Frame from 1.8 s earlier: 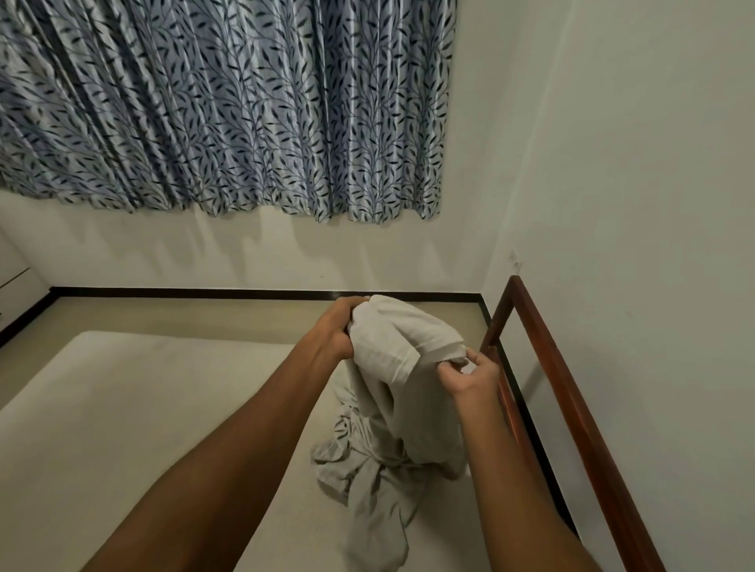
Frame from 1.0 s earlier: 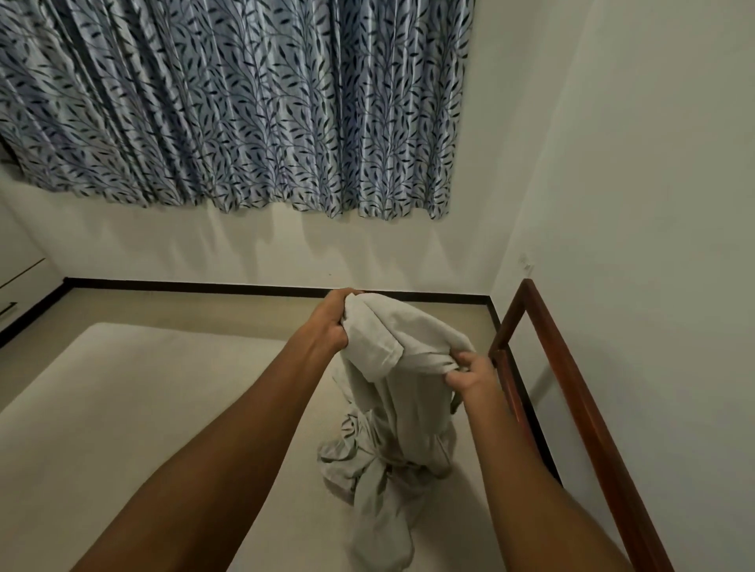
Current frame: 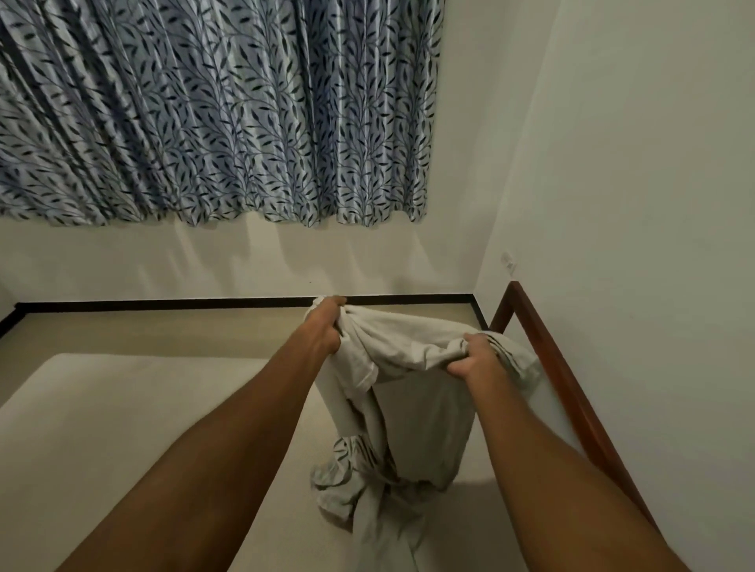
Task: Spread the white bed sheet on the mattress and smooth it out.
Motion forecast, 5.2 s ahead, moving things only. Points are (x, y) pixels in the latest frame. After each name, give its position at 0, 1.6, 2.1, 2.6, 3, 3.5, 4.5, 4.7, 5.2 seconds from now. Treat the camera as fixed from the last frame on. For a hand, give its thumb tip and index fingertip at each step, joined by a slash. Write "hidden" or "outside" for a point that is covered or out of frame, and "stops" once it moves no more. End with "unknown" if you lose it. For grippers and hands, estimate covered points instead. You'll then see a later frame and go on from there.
white bed sheet: (401, 430) (470, 432) (460, 476) outside outside outside outside (452, 571) outside
left hand: (351, 305)/(352, 313) (405, 392)/(400, 397) (388, 480)/(369, 467) outside outside (512, 566)/outside outside outside (408, 539)/(423, 546)
right hand: (460, 336)/(463, 346) (554, 406)/(539, 409) unknown

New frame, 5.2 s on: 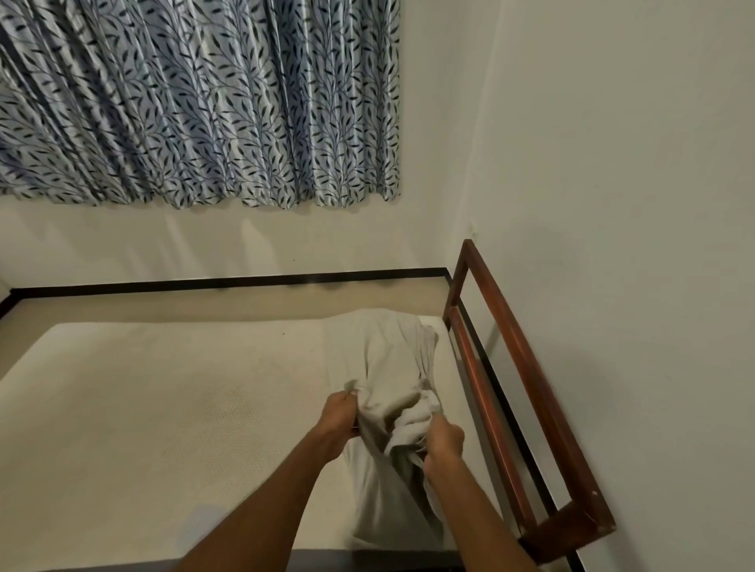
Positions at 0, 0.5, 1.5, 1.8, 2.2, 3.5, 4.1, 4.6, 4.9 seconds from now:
white bed sheet: (389, 419) (389, 413) (219, 332) (216, 353) (231, 376) (243, 373) (258, 390) (274, 369) (297, 351)
left hand: (355, 393)/(367, 400) (363, 428)/(356, 430) outside outside (185, 383)/(178, 402) (205, 361)/(213, 372) (195, 422)/(196, 417) (294, 353)/(303, 348) (348, 291)/(347, 293)
right hand: (432, 410)/(426, 426) (436, 412)/(443, 426) (142, 265)/(145, 267) (191, 344)/(204, 352) (202, 398)/(196, 407) (239, 359)/(218, 382) (333, 312)/(336, 320) (367, 232)/(370, 248) (379, 160)/(373, 164)

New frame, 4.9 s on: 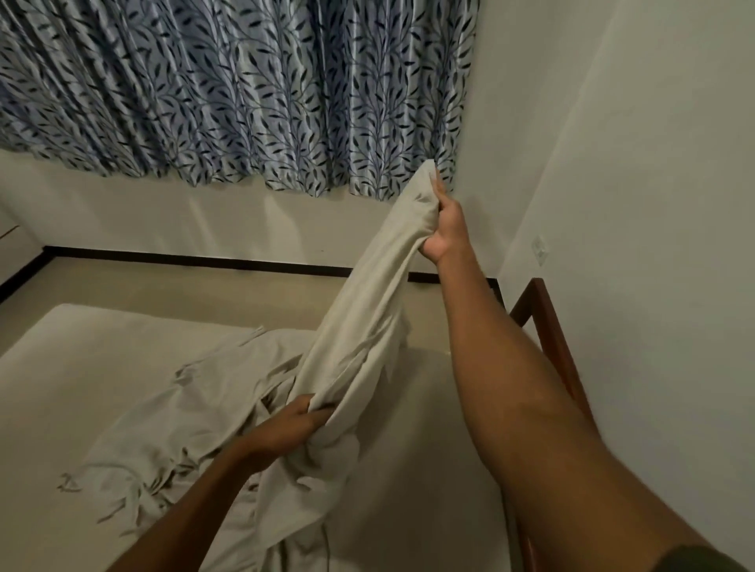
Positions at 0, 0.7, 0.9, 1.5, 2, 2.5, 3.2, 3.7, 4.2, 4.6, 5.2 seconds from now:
white bed sheet: (289, 407) (304, 459) (310, 476) (301, 505) (286, 546) outside (326, 460) stops
left hand: (343, 404)/(344, 400) outside/(448, 547) outside outside/(458, 562) outside outside outside outside outside outside (52, 463)/(52, 469)
right hand: (427, 181)/(416, 183) (446, 509)/(429, 539) (456, 557)/(457, 559) (487, 526)/(476, 518) outside outside outside outside outside outside (110, 491)/(111, 492)

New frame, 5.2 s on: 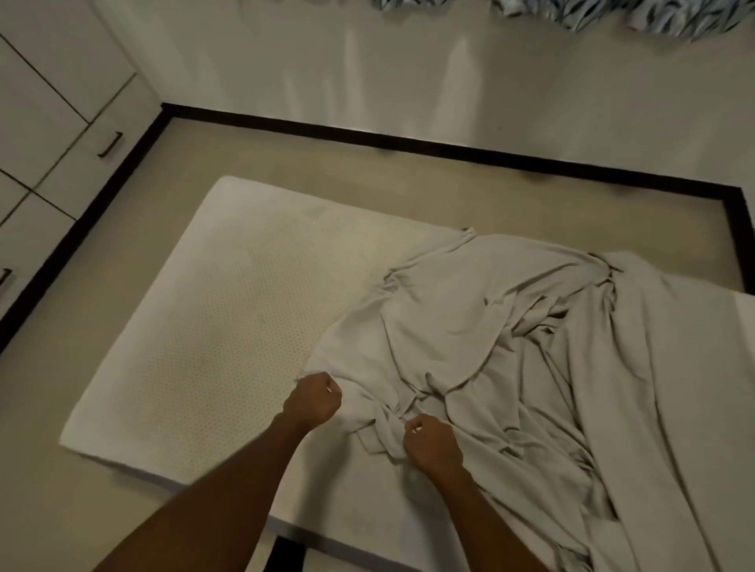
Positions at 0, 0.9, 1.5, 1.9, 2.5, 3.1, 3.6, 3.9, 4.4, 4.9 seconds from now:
white bed sheet: (543, 377) (449, 349) (434, 347) (406, 359) (266, 342) (173, 313) (411, 331) stops
left hand: (335, 390)/(336, 396) (271, 359)/(284, 362) (242, 385)/(262, 384) (227, 376)/(226, 373) (86, 387)/(86, 395) (1, 363)/outside (104, 365)/(97, 351) (145, 383)/(144, 366) (253, 504)/(249, 468) outside
right hand: (410, 434)/(403, 432) (287, 419)/(274, 417) (354, 330)/(398, 291) (412, 297)/(415, 299) (264, 216)/(275, 219) (103, 164)/(116, 159) (177, 302)/(185, 295) (200, 340)/(208, 328) (311, 475)/(314, 440) outside

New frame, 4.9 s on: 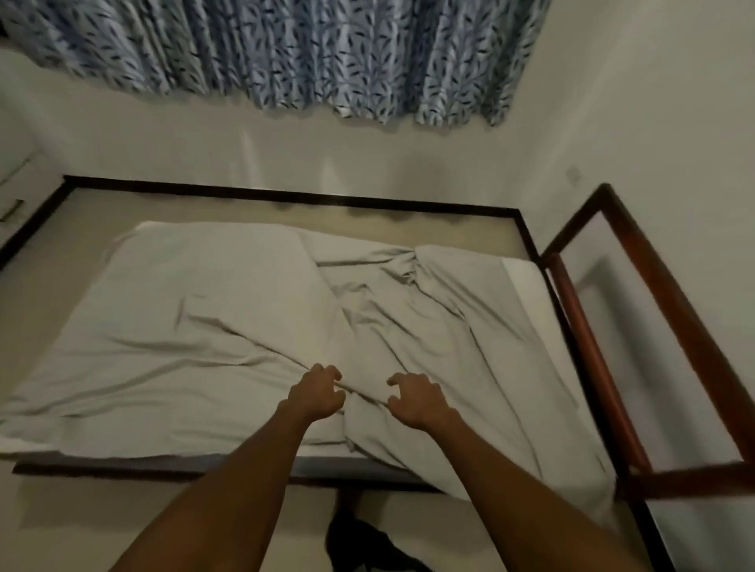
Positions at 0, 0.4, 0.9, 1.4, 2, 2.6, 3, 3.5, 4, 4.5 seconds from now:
white bed sheet: (319, 348) (319, 348) (319, 348) (319, 348) (319, 348) (530, 366) (556, 370) (530, 373) (525, 379) (525, 381)
left hand: (344, 395)/(338, 380) (428, 462)/(419, 442) (555, 475)/(544, 466) (600, 444)/(590, 441) (600, 416)/(595, 414) (594, 427)/(590, 418) (622, 445)/(619, 439) (604, 462)/(623, 465) (621, 476)/(611, 464) (609, 469)/(592, 456)
right hand: (393, 399)/(393, 384) (497, 472)/(491, 453) (637, 479)/(628, 472) (654, 467)/(642, 463) (610, 469)/(622, 465) (619, 475)/(618, 474) (640, 464)/(644, 471) (601, 495)/(602, 497) (612, 480)/(608, 494) (602, 487)/(600, 498)

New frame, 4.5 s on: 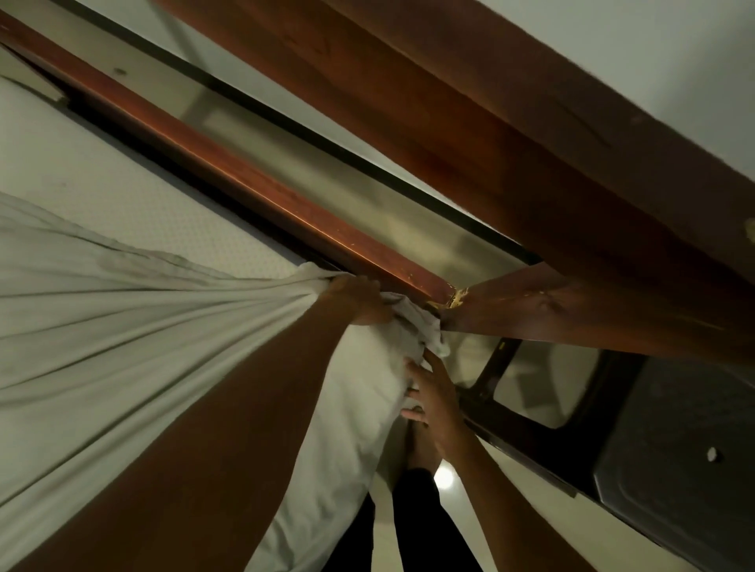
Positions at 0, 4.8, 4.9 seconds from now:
white bed sheet: (165, 366) (130, 366) (112, 374)
left hand: (397, 308)/(373, 301) (339, 267)/(327, 245) (336, 278)/(323, 264)

